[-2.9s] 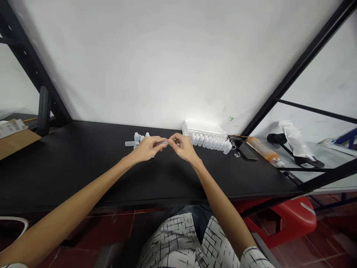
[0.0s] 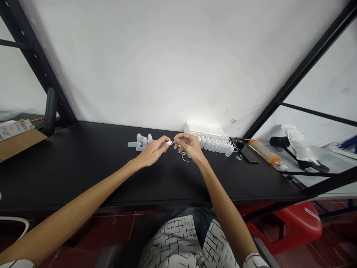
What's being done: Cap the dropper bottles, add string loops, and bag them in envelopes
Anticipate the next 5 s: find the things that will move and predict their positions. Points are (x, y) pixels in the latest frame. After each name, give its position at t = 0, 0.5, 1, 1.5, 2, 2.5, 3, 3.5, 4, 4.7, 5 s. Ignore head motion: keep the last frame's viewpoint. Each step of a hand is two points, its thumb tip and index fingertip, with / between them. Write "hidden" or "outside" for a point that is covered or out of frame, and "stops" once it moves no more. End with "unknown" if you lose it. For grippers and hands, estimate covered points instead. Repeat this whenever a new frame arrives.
small dropper bottle with white cap: (166, 144) (165, 143) (166, 143) (165, 144) (167, 143) (230, 148) (229, 151) stops
translucent dropper bottle: (140, 149) (140, 149) (140, 149) (140, 149) hidden hidden hidden (144, 149) (143, 143) (166, 147) (167, 148)
short white string: (173, 142) (173, 141) (173, 142) (172, 142) (173, 141) (231, 139) (231, 143) hidden hidden hidden hidden
left hand: (170, 143)/(171, 145) (169, 143)/(171, 144) (170, 143)/(171, 145) (169, 144)/(170, 145) (170, 143)/(172, 142) (160, 139)/(161, 142) (154, 145)/(151, 146) (145, 152)/(145, 149) (147, 145)/(146, 145) (171, 146)/(170, 151) (170, 145)/(170, 151)
right hand: (174, 139)/(175, 140) (174, 139)/(175, 140) (175, 139)/(174, 140) (172, 140)/(173, 141) (172, 138)/(172, 140) (230, 137)/(229, 138) (231, 144)/(229, 145) (212, 135)/(209, 135) (184, 150)/(184, 151) (185, 153)/(181, 152) (184, 153)/(182, 153)

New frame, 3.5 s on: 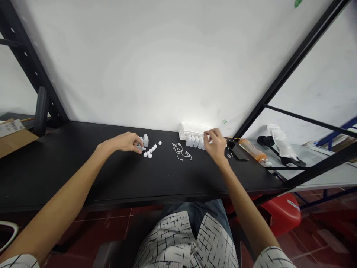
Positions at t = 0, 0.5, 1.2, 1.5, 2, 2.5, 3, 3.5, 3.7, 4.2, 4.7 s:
translucent dropper bottle: (141, 148) (140, 142) (162, 146) (163, 147) (165, 152) (165, 150) (163, 154) (163, 156) (163, 155) (166, 150) (167, 148)
short white string: (179, 156) (179, 156) (178, 154) (178, 154) (176, 150) (173, 149) (173, 152) (171, 154) (171, 154) hidden hidden
left hand: (141, 151)/(141, 148) (143, 144)/(143, 145) (167, 145)/(166, 150) (166, 144)/(165, 150) (168, 148)/(168, 157) (169, 145)/(167, 155) (169, 145)/(164, 158) (170, 145)/(164, 156) (169, 143)/(166, 154) (169, 145)/(170, 147) (167, 146)/(163, 154)
right hand: (205, 134)/(203, 135) (179, 150)/(179, 150) (179, 152)/(177, 151) (179, 152)/(178, 152) (171, 148)/(173, 147) (169, 148)/(167, 149) (167, 153)/(164, 153) (168, 159)/(165, 155) (167, 159)/(166, 156) (168, 152)/(170, 150) (169, 152)/(169, 150)

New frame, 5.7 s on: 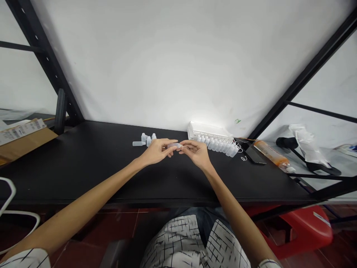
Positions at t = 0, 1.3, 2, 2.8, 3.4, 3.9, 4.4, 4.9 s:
translucent dropper bottle: (175, 146) (173, 148) (175, 149) (156, 133) (156, 137) (163, 141) (164, 145) (164, 144)
small white bottle cap: (168, 142) (168, 142) (168, 142) (168, 142) (161, 132) (169, 138) (168, 143) (171, 143)
left hand: (177, 148)/(180, 144) (175, 149)/(181, 146) (175, 150)/(181, 149) (161, 131)/(159, 131) (160, 130)/(161, 134) (167, 135)/(163, 140) (170, 137)/(164, 144) (170, 137)/(163, 143)
right hand: (180, 148)/(180, 145) (180, 149)/(180, 148) (180, 150)/(180, 149) (179, 145)/(177, 143) (170, 138)/(170, 138) (169, 139)/(167, 136) (168, 141)/(170, 142) (168, 146)/(171, 143)

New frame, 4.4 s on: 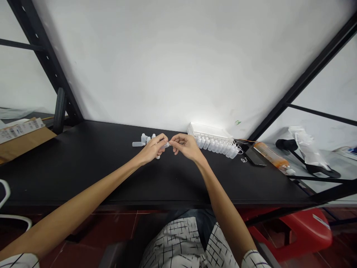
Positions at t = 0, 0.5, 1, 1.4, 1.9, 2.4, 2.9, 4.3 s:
left hand: (170, 138)/(164, 145) (170, 138)/(163, 144) (172, 139)/(165, 145) (171, 140)/(166, 145) (171, 142)/(167, 147) (170, 141)/(166, 147) (168, 134)/(160, 144) (165, 149)/(167, 152)
right hand: (169, 143)/(170, 143) (169, 147)/(171, 144) (169, 139)/(174, 151) (173, 139)/(170, 140) (170, 143)/(172, 150) (169, 143)/(172, 154) (167, 143)/(170, 152) (167, 147)/(165, 149)

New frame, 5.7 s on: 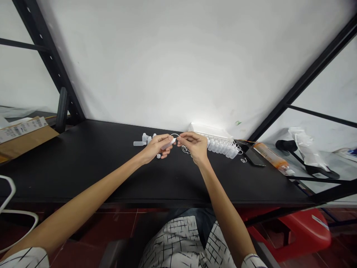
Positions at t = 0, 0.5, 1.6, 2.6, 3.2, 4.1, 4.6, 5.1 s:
translucent dropper bottle: (169, 143) (169, 143) (169, 143) (170, 149) (172, 145) (235, 153) stops
small white bottle cap: (173, 140) (173, 141) (174, 142) (174, 147) (175, 143) (236, 145) hidden hidden
left hand: (175, 136)/(174, 144) (175, 138)/(173, 145) (175, 137)/(173, 145) (178, 143)/(173, 151) (177, 139)/(172, 148) (162, 142)/(159, 145) (149, 134)/(147, 135) (155, 139)/(153, 138)
right hand: (178, 138)/(180, 137) (178, 139)/(179, 137) (178, 139)/(179, 137) (179, 145)/(179, 145) (179, 144)/(178, 140) (234, 146)/(233, 146) (230, 147)/(229, 146) (202, 148)/(201, 149)

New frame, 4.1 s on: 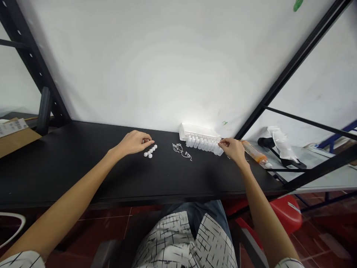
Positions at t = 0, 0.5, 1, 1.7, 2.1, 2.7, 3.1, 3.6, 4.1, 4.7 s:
translucent dropper bottle: (140, 141) (140, 141) (140, 139) (148, 138) (158, 147) (157, 148) (157, 147) (158, 143) (161, 145) (161, 145)
short white string: (188, 155) (188, 155) (188, 155) (188, 152) (166, 143) (165, 150) (163, 154) hidden hidden hidden
left hand: (153, 142)/(150, 144) (140, 135)/(138, 136) (147, 139)/(145, 139) (155, 131)/(158, 135) (162, 135)/(169, 140) (162, 137)/(169, 140) (161, 136)/(168, 139) (166, 143)/(166, 138) (166, 142)/(165, 149) (167, 143)/(167, 142)
right hand: (220, 143)/(219, 144) (217, 144)/(216, 144) (191, 146)/(191, 147) (185, 146)/(188, 146) (165, 145)/(166, 143) (164, 146)/(161, 146) (163, 148)/(160, 144) (166, 144)/(163, 144) (165, 149)/(162, 146) (167, 147)/(164, 145)

